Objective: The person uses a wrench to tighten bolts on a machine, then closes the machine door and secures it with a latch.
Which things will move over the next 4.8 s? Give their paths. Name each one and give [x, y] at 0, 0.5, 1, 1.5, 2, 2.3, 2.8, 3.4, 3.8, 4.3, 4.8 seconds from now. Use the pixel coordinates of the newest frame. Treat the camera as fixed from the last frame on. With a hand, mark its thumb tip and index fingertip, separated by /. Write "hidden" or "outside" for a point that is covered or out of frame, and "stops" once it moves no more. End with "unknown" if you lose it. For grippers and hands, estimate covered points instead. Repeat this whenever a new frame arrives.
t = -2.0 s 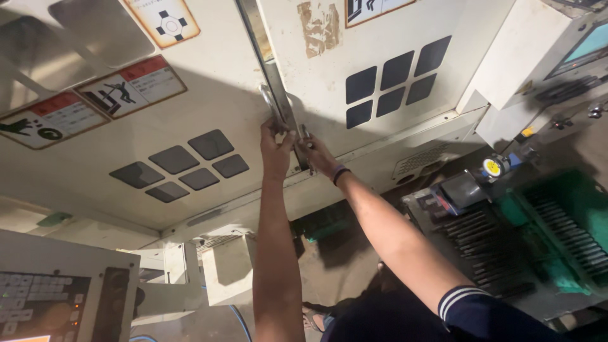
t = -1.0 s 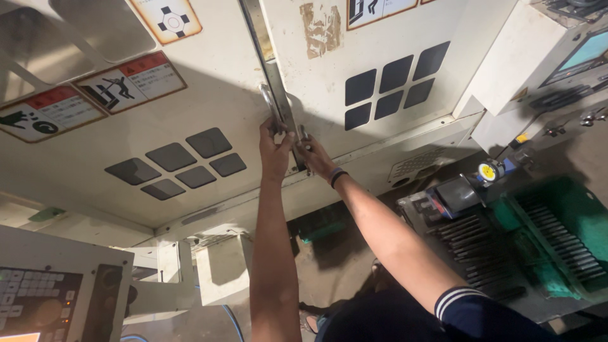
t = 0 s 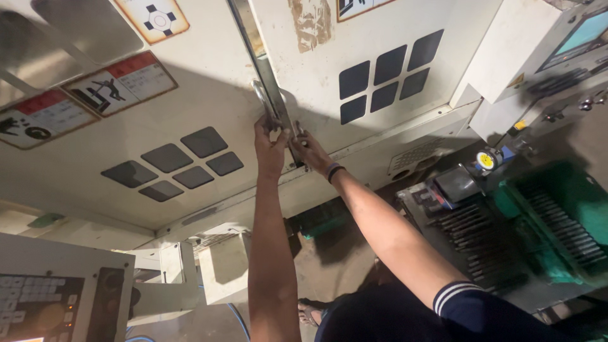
cream sliding machine door with large window and warning labels: [144, 111] [144, 114] [144, 113] [145, 113] [144, 113] [145, 115] [146, 115] [146, 113] [145, 114] [144, 114] [133, 118]

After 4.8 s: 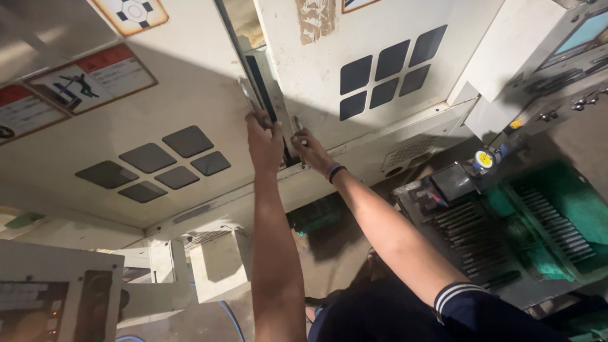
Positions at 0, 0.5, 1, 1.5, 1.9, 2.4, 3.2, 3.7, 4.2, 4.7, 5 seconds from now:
cream sliding machine door with large window and warning labels: [123, 110] [100, 118] stops
left hand: [278, 123]/[264, 114] [262, 130]/[246, 121] [257, 133]/[241, 125] stops

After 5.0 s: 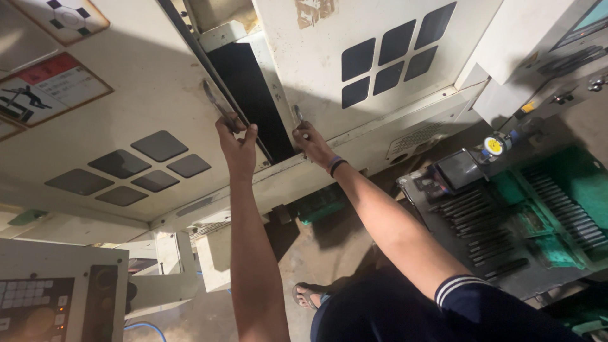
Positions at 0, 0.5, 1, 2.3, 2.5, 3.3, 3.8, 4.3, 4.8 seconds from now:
cream sliding machine door with large window and warning labels: [87, 117] [88, 118] [87, 117] [86, 117] [87, 117] [85, 131] [58, 147] [47, 149] [25, 151]
small metal shaft: [306, 142] [306, 142] [306, 142] [306, 142] [306, 141] [307, 144] [311, 146] [364, 184] [316, 127]
left hand: [255, 126]/[237, 115] [255, 127]/[237, 116] [255, 126]/[237, 115] [254, 128]/[237, 116] [252, 129]/[237, 117] [208, 131]/[203, 136] [176, 144]/[167, 147] [137, 153]/[136, 155] [151, 150]/[147, 156]
right hand: [293, 130]/[293, 137] [293, 130]/[293, 135] [293, 131]/[293, 137] [293, 131]/[293, 136] [293, 132]/[294, 137] [297, 136]/[295, 137] [300, 141]/[299, 137] [354, 177]/[353, 185] [306, 120]/[302, 122]

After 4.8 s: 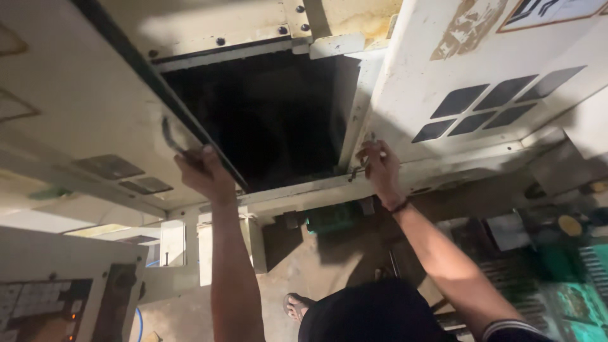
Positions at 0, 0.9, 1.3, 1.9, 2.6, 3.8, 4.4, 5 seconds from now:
cream sliding machine door with large window and warning labels: [71, 123] [172, 114] [186, 106] [179, 100] stops
small metal shaft: [382, 158] [364, 155] [366, 153] [367, 154] [362, 161] stops
left hand: [209, 149]/[198, 151] [344, 127]/[329, 136] [357, 133]/[342, 135] [356, 141]/[343, 134] stops
right hand: [374, 147]/[366, 148] [356, 149]/[361, 143] [353, 148]/[364, 139] [363, 145]/[364, 144] stops

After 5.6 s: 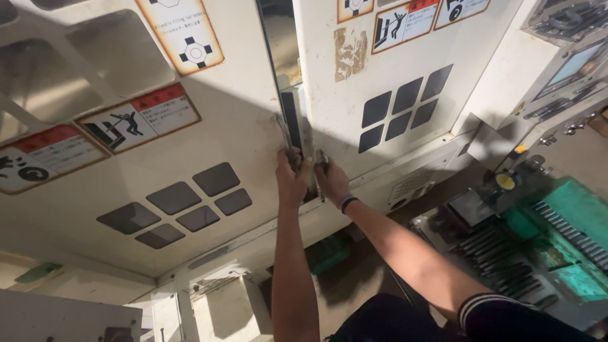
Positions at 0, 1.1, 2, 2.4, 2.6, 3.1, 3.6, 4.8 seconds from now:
cream sliding machine door with large window and warning labels: [153, 155] [146, 157] [97, 179] [100, 178] [108, 174] [116, 168] [122, 169] [125, 166]
small metal shaft: [322, 178] [307, 233] [328, 169] [328, 169] [327, 169] [329, 174] stops
left hand: [309, 159]/[297, 151] [301, 158]/[291, 152] [261, 171]/[248, 172] [271, 172]/[252, 169] [276, 171]/[260, 166] [276, 170]/[262, 167] [255, 157]/[257, 165] [254, 165]/[258, 170]
right hand: [317, 164]/[322, 164] [292, 223]/[282, 215] [324, 157]/[323, 159] [323, 156]/[321, 166] [323, 159]/[321, 166] [322, 158]/[321, 168] [323, 160]/[322, 172] [322, 167]/[320, 170]

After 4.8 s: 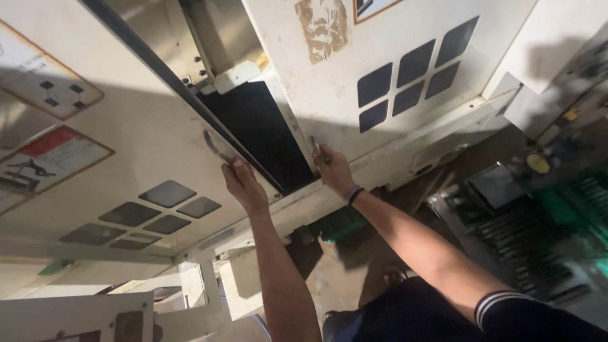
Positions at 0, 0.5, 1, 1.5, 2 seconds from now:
cream sliding machine door with large window and warning labels: [100, 179] [102, 181] [95, 183] [82, 196] [56, 202]
left hand: [236, 162]/[244, 165] [235, 161]/[243, 164] [225, 163]/[234, 166] [191, 181]/[201, 181] [153, 202]/[165, 204]
right hand: [317, 154]/[316, 157] [315, 153]/[315, 158] [317, 151]/[315, 161] [316, 153]/[316, 160] [323, 167]/[323, 158]

